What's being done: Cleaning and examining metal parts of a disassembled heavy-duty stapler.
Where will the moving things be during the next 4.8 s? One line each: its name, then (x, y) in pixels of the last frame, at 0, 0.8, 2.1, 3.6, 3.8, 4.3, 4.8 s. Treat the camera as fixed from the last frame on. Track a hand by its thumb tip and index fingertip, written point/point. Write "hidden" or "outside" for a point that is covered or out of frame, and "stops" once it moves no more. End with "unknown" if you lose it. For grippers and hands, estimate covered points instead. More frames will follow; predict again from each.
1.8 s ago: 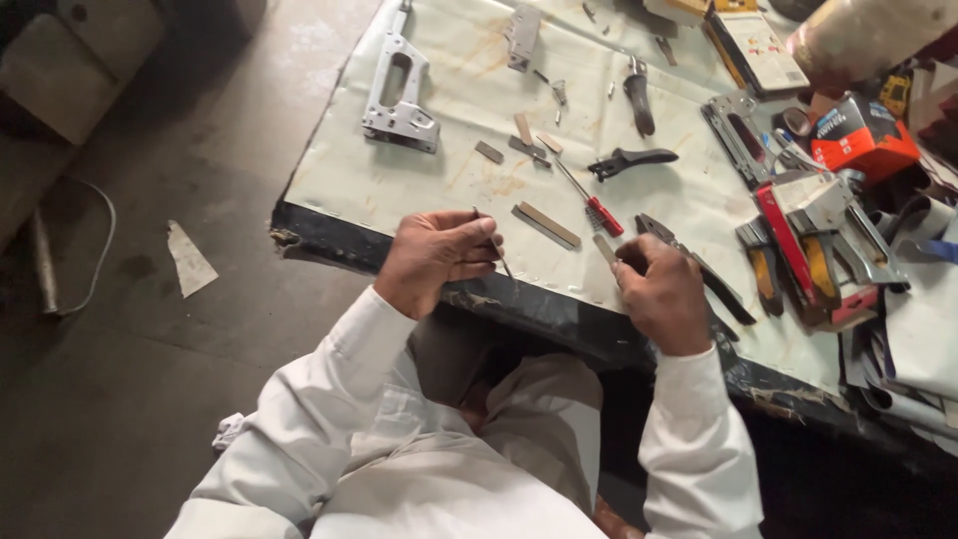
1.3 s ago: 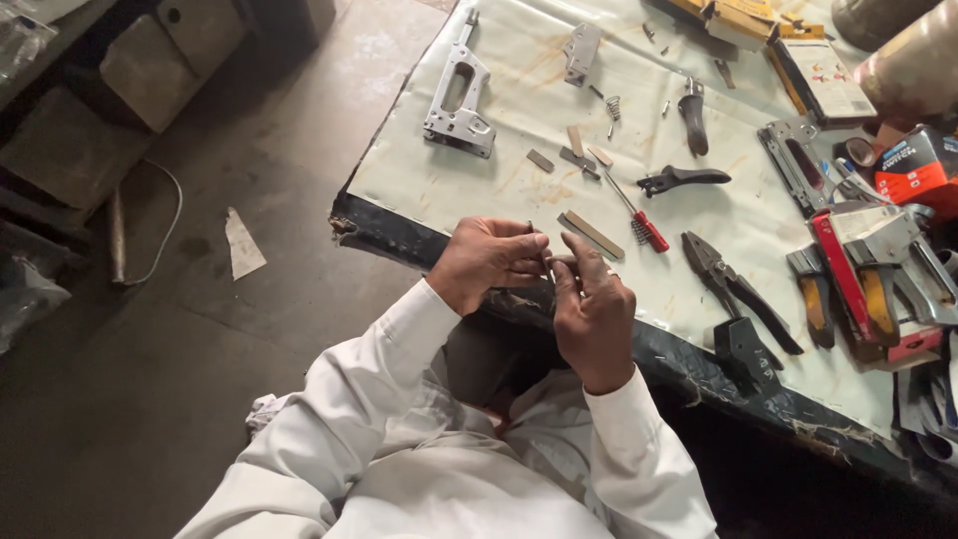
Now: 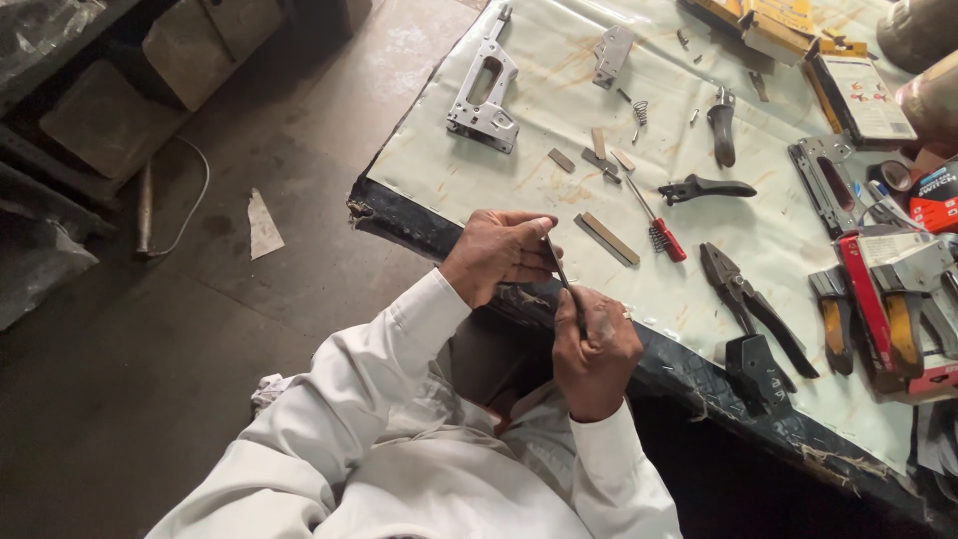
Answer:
flat grey metal strip: (570, 292) (586, 265) (621, 234) (655, 245) (655, 255) (654, 254) (668, 263)
right hand: (566, 294)/(572, 286) (585, 281)/(590, 275) (651, 262)/(654, 253) (673, 271)/(683, 264) (668, 281)/(676, 277) (679, 305)/(672, 277) (692, 313)/(681, 280)

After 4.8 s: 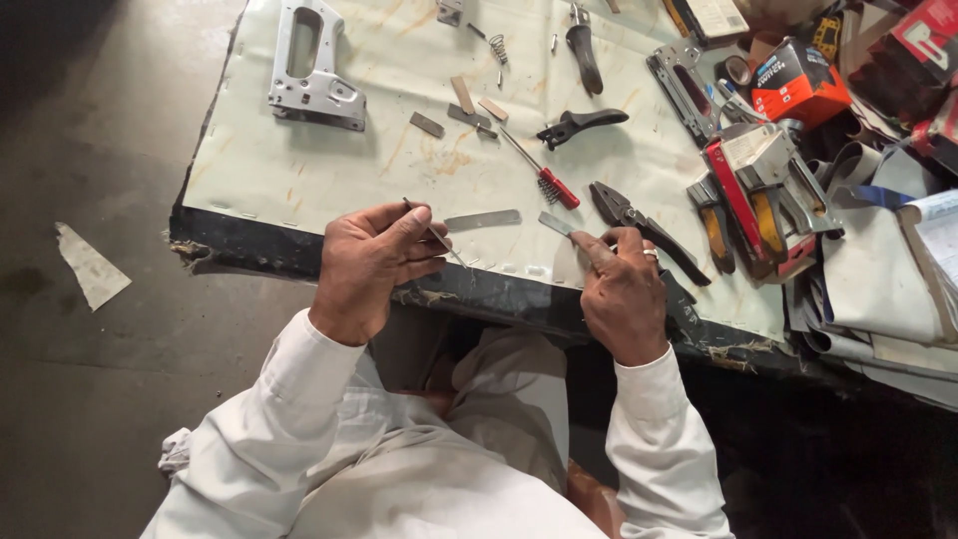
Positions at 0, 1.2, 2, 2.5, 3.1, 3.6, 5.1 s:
thin flat metal strip: (434, 234) (432, 237) (434, 246) (439, 268) (439, 268) (438, 265) (424, 261)
flat grey metal strip: (560, 226) (564, 255) (564, 255) (564, 255) (564, 255) (564, 255) (567, 239)
flat metal strip with rounded ends: (482, 220) (448, 239) (437, 270) (435, 282) (435, 281) (437, 273) (479, 247)
left hand: (420, 210)/(433, 213) (416, 213)/(430, 218) (420, 219)/(431, 227) (430, 232)/(438, 240) (432, 238)/(440, 251) (421, 238)/(434, 254) (418, 249)/(429, 256)
right hand: (596, 263)/(578, 231) (483, 250)/(483, 238) (460, 295)/(457, 268) (447, 326)/(447, 190) (439, 330)/(454, 195) (436, 324)/(458, 193) (542, 251)/(560, 208)

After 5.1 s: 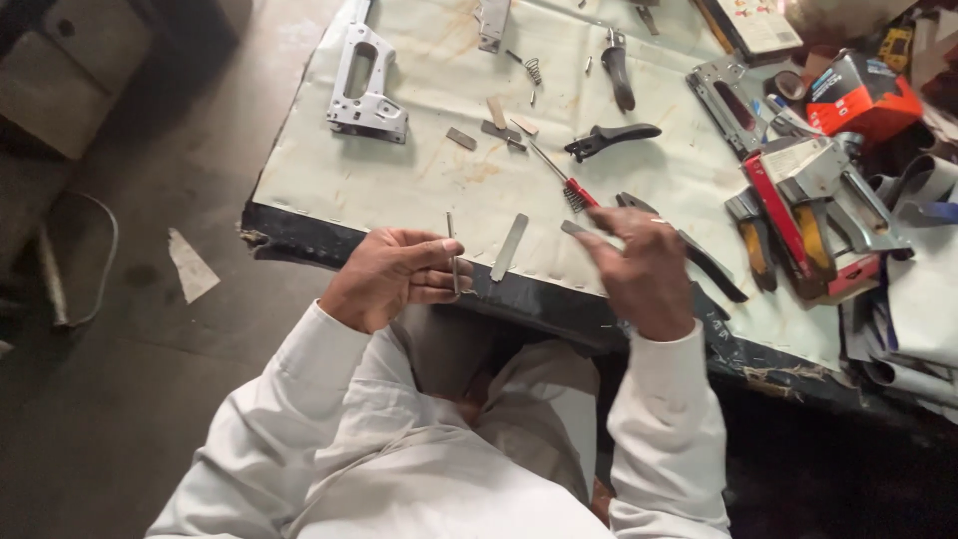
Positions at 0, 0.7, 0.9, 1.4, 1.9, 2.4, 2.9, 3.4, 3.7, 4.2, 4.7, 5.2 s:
thin flat metal strip: (454, 255) (459, 250) (462, 249) (461, 258) (425, 248) (445, 261) (451, 259) (457, 269) (462, 281) stops
flat grey metal strip: (587, 235) (456, 241) (447, 256) (452, 266) (448, 267) (464, 250) (437, 270) (447, 272) (454, 285) stops
left hand: (449, 242)/(459, 251) (452, 238)/(466, 245) (455, 241)/(466, 247) (457, 244)/(468, 251) (416, 233)/(428, 241) (438, 248)/(450, 254) (442, 245)/(453, 252) (449, 255)/(459, 263) (458, 267)/(469, 273) stops
right hand: (569, 254)/(588, 212) (486, 262)/(488, 252) (472, 267)/(468, 254) (469, 304)/(480, 220) (479, 307)/(478, 279) (496, 276)/(501, 260) (462, 299)/(459, 286) (466, 314)/(486, 247) (461, 341)/(490, 213) stops

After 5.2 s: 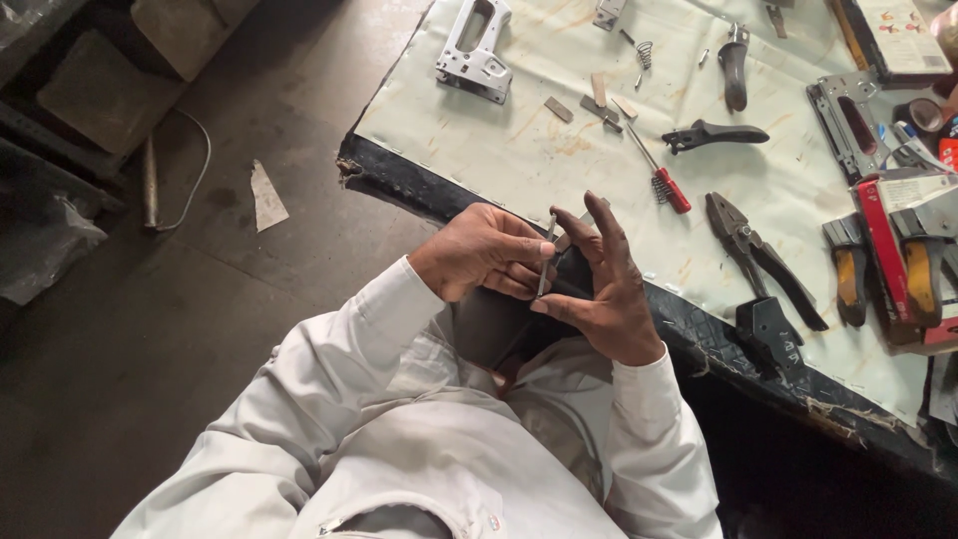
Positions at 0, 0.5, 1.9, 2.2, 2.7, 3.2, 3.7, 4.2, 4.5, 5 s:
thin flat metal strip: (545, 259) (549, 255) (534, 235) (528, 235) (552, 245) (555, 245) (561, 248) (562, 273) (562, 286) (557, 288)
flat grey metal strip: (545, 259) (548, 255) (681, 252) stops
flat metal strip with rounded ends: (573, 234) (573, 234) (573, 234) (575, 222) (563, 229) (563, 233) (560, 241) (565, 266) (563, 276) (554, 278)
left hand: (546, 243)/(550, 254) (547, 244)/(555, 253) (528, 221)/(536, 228) (522, 221)/(531, 229) (547, 235)/(558, 242) (544, 233)/(559, 241) (548, 235)/(564, 245) (557, 258)/(567, 267) (560, 271)/(568, 280) (565, 255)/(570, 271)
right hand: (533, 313)/(592, 195) (537, 316)/(594, 192) (569, 274)/(603, 220) (560, 284)/(570, 260) (594, 277)/(593, 259) (582, 284)/(582, 270) (575, 295)/(580, 281) (549, 324)/(625, 225) (539, 342)/(610, 223) (537, 339)/(600, 222)

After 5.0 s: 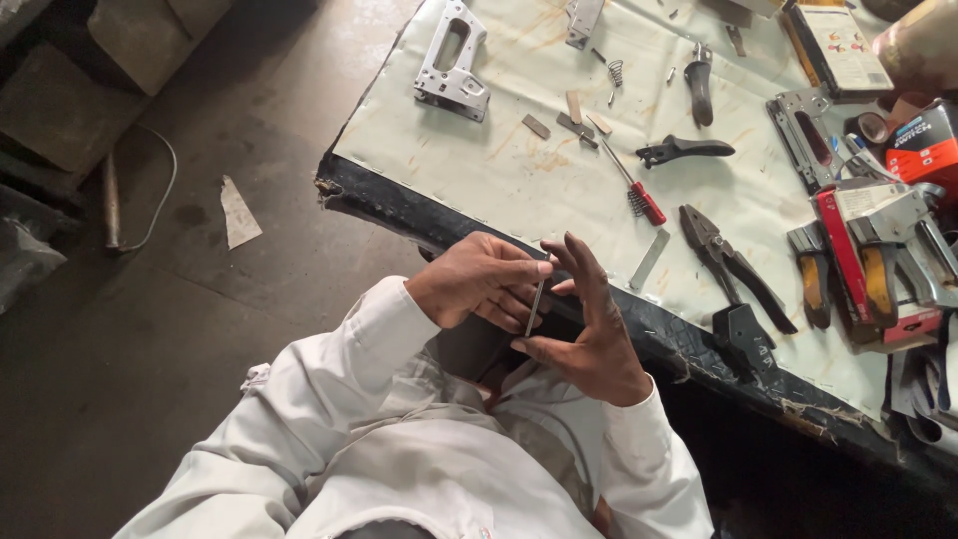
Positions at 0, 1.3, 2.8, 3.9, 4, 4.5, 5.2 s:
thin flat metal strip: (536, 299) (553, 160) (554, 166) (555, 165) (554, 166) (553, 166) (544, 181)
flat metal strip with rounded ends: (536, 299) (553, 160) (554, 165) (555, 164) (554, 165) (553, 165) (544, 181)
left hand: (542, 267)/(548, 281) (528, 142)/(532, 140) (533, 160)/(536, 157) (529, 153)/(528, 155) (529, 155)/(528, 156) (531, 156)/(532, 156) (522, 171)/(523, 174)
right hand: (518, 350)/(575, 234) (579, 180)/(581, 166) (573, 183)/(573, 171) (582, 184)/(582, 166) (583, 186)/(584, 168) (585, 188)/(584, 172) (595, 147)/(600, 139)

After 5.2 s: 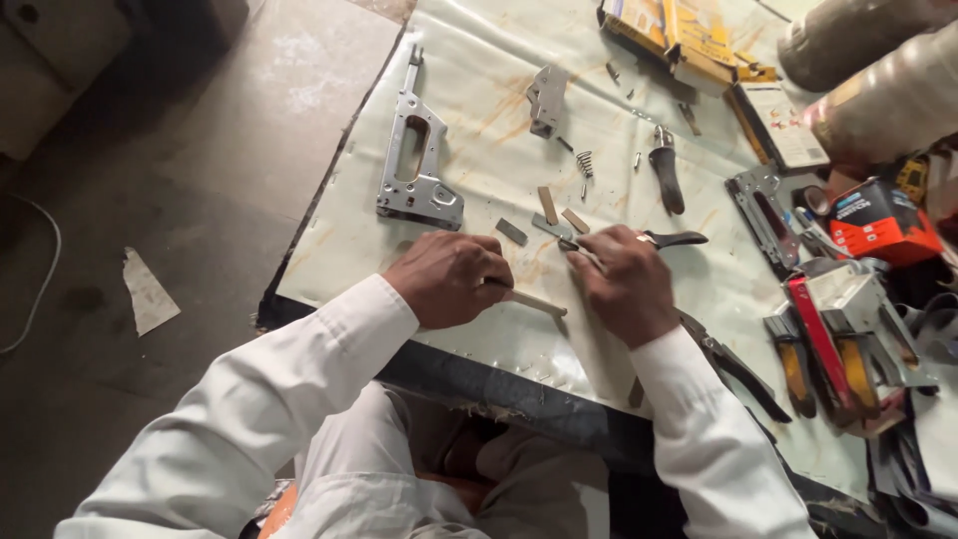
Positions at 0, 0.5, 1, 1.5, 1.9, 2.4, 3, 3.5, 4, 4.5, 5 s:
thin flat metal strip: (527, 301) (531, 306) (528, 306) (530, 304) (522, 303) (524, 303) (537, 302) (507, 311) (502, 310) (494, 316) (494, 316)
flat metal strip with rounded ends: (527, 301) (531, 306) (528, 306) (530, 304) (522, 303) (524, 303) (537, 302) (507, 311) (502, 310) (494, 316) (494, 316)
short copper staple strip: (576, 222) (576, 214) (556, 207) (552, 214) hidden hidden hidden hidden hidden hidden hidden
small grey metal plate: (552, 229) (552, 229) (552, 229) (549, 216) hidden hidden hidden hidden hidden (557, 279) (557, 279)
notched metal plate: (689, 117) (689, 117) (689, 117) (689, 117) (689, 117) (689, 117) (678, 117) (560, 270) (557, 275) (584, 260) (583, 265)
left hand: (503, 292)/(502, 290) (508, 301)/(506, 295) (508, 303)/(505, 295) (508, 300)/(506, 293) (508, 303)/(505, 295) (508, 299)/(504, 290) (521, 291)/(515, 286) (489, 303)/(491, 291) (481, 303)/(486, 289) (542, 226)/(546, 216) (504, 139)/(506, 132)
right hand: (578, 254)/(581, 243) (568, 224)/(576, 213) (564, 202)/(566, 200) (555, 221)/(560, 207) (519, 234)/(525, 221) (682, 139)/(680, 137) (681, 129)/(691, 130) (588, 286)/(590, 288) (586, 288)/(583, 282) (581, 254)/(575, 243) (627, 236)/(626, 227)

